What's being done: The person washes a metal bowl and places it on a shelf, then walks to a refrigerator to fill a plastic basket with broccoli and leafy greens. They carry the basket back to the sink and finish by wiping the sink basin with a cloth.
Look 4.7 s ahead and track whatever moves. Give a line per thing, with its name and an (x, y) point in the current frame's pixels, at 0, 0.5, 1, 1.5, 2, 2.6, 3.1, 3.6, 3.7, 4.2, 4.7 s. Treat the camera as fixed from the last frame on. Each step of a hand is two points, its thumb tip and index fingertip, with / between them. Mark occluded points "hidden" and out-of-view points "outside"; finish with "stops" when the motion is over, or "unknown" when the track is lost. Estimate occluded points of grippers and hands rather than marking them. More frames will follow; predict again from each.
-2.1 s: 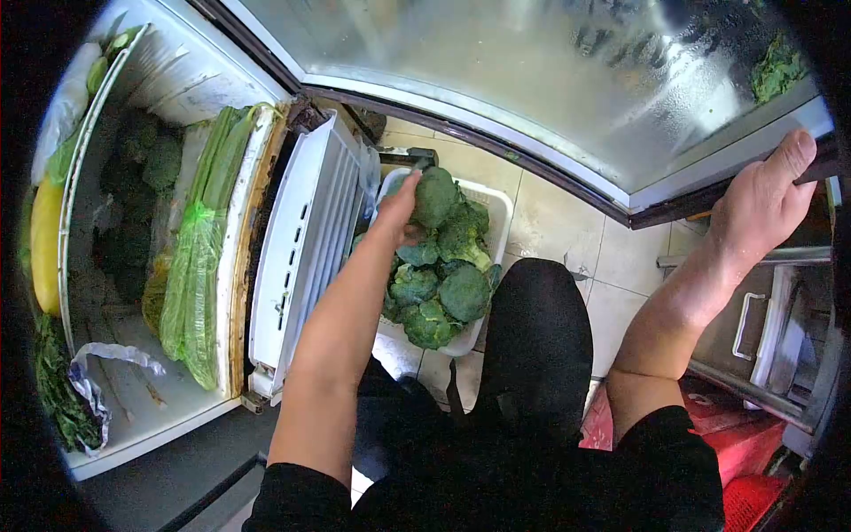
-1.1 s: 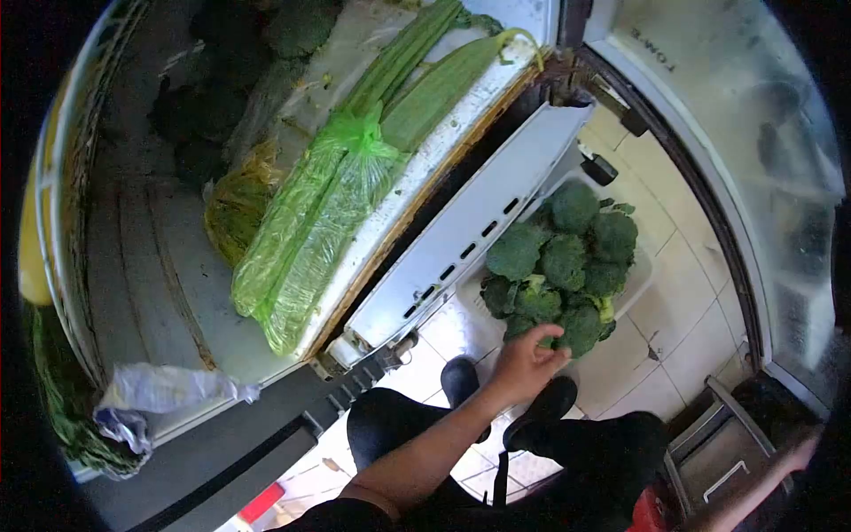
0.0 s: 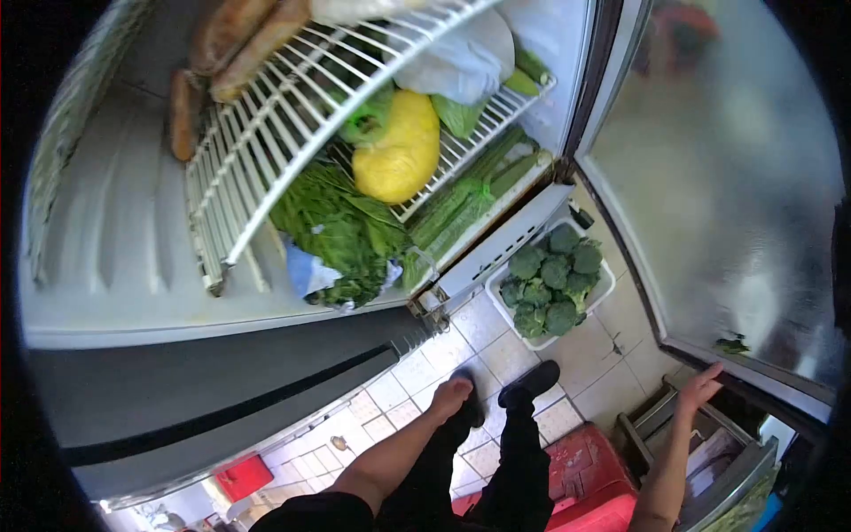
glass refrigerator door: (725, 199) (798, 229) (525, 71) (486, 65) (643, 45) (779, 215) (797, 259) (819, 247) (831, 231) (774, 89) (317, 119)
plastic bag of leafy greens: (751, 508) (751, 508) (751, 508) (751, 508) (719, 531) (578, 517) (526, 289) hidden hidden hidden hidden
left hand: (468, 390)/(469, 387) (394, 425)/(392, 424) (364, 416)/(365, 409) outside/(589, 530) (691, 520)/(722, 483) (753, 477)/(766, 470) (739, 500)/(748, 490) outside outside (354, 452)/(345, 453) (378, 452)/(372, 453)
right hand: (718, 363)/(718, 362) (609, 396)/(623, 400) (511, 401)/(547, 406) outside outside outside (468, 393)/(497, 367) (512, 437)/(514, 425) (539, 465)/(548, 460) (516, 482)/(570, 460) (570, 442)/(571, 437)

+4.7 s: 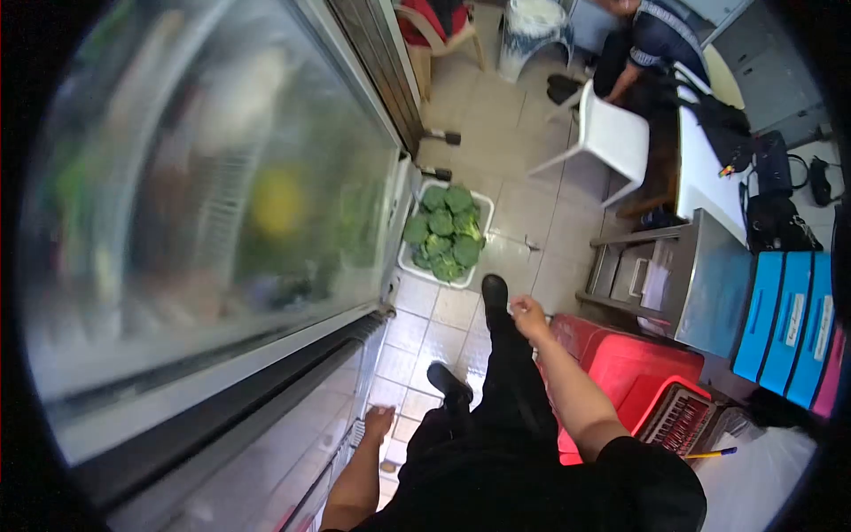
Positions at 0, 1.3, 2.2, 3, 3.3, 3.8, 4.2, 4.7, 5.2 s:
white plastic basket of broccoli: (445, 233) (457, 279) (477, 490) outside outside outside outside outside outside
broccoli head: (435, 198) (448, 228) outside outside outside outside outside outside outside
left hand: (393, 409)/(391, 415) (423, 320)/(419, 323) outside outside outside outside outside outside outside
right hand: (511, 306)/(510, 303) (480, 237)/(491, 234) (421, 447)/(438, 427) outside outside outside outside outside outside

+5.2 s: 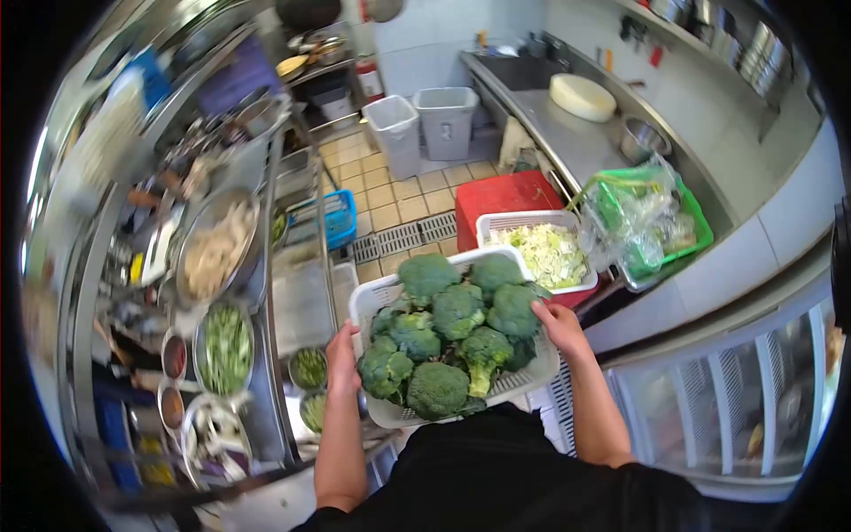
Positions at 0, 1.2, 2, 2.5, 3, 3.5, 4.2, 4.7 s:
white plastic basket of broccoli: (449, 335) (529, 172) (582, 172) (598, 163) stops
broccoli head: (495, 273) (568, 129) (606, 146) (585, 94) hidden hidden hidden hidden
left hand: (349, 323)/(360, 329) (502, 83)/(502, 99) (507, 77)/(512, 79) (457, 48)/(458, 51) (458, 61)/(460, 60) (485, 69)/(474, 66) (530, 82)/(529, 84) (565, 68)/(565, 71)
right hand: (533, 306)/(538, 317) (583, 184)/(574, 183) (552, 162)/(553, 176) (519, 113)/(531, 111) (500, 91)/(510, 90) (522, 85)/(526, 86) (522, 88)/(524, 88) (531, 95)/(535, 99)

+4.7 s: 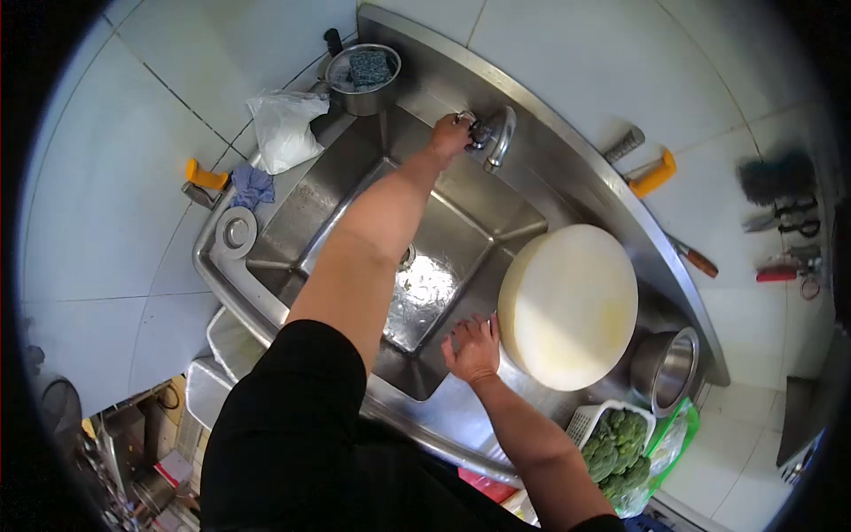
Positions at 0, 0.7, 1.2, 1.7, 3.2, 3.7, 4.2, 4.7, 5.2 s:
blue cloth: (251, 185) (251, 185) (251, 185) (251, 185) (251, 185) (235, 174) (451, 249) (430, 236) (465, 223)
left hand: (467, 116)/(463, 116) (474, 123)/(466, 144) (461, 234)/(463, 238) (278, 301)/(264, 295) (255, 214)/(248, 199) (226, 167)/(219, 160) (454, 220)/(450, 208) (467, 223)/(464, 222) (469, 225)/(473, 221)
right hand: (447, 338)/(456, 329) (449, 340)/(456, 334) (452, 339)/(459, 333) (452, 339)/(459, 333) (452, 339)/(459, 335) (453, 340)/(460, 334) (452, 341)/(461, 335) (452, 340)/(461, 336) (451, 270)/(479, 252)

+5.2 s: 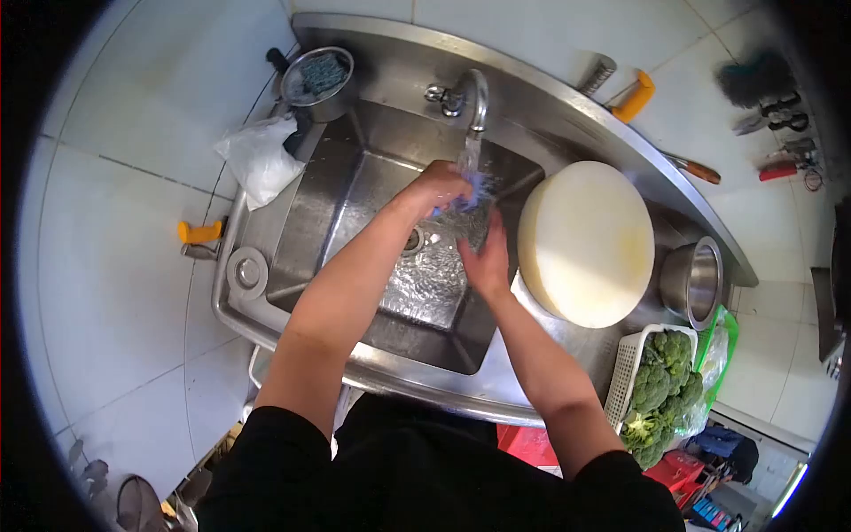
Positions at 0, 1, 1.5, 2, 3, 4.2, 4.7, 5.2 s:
blue cloth: (464, 193) (473, 187) (467, 205) (412, 276) (319, 300) stops
left hand: (468, 195)/(471, 189) (476, 183)/(468, 176) (448, 195)/(441, 174) (401, 252)/(409, 251) (321, 303)/(317, 288) stops
right hand: (463, 242)/(486, 217) (477, 172)/(449, 170) (459, 191)/(450, 193) (413, 258)/(405, 258) (384, 258)/(379, 253) (327, 281)/(323, 269) (394, 256)/(394, 237) (379, 264)/(367, 254)

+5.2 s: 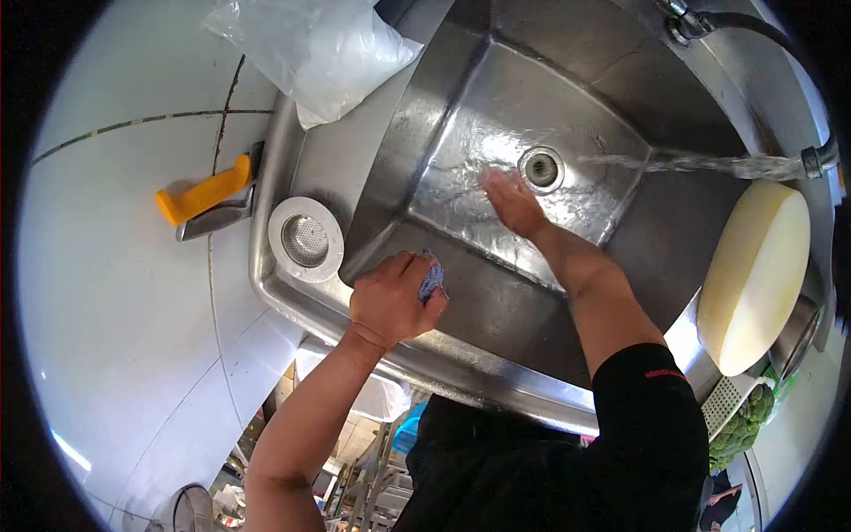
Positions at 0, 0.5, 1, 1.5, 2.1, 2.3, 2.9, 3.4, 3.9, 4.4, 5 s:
right hand: (499, 200)/(484, 182) (513, 232)/(494, 218) (533, 84)/(530, 65) (538, 165)/(539, 145) (443, 175)/(443, 144) (509, 177)/(504, 149) (557, 157)/(558, 148) (517, 175)/(523, 153) (450, 227)/(435, 208) (430, 213)/(425, 187) (495, 225)/(493, 199)

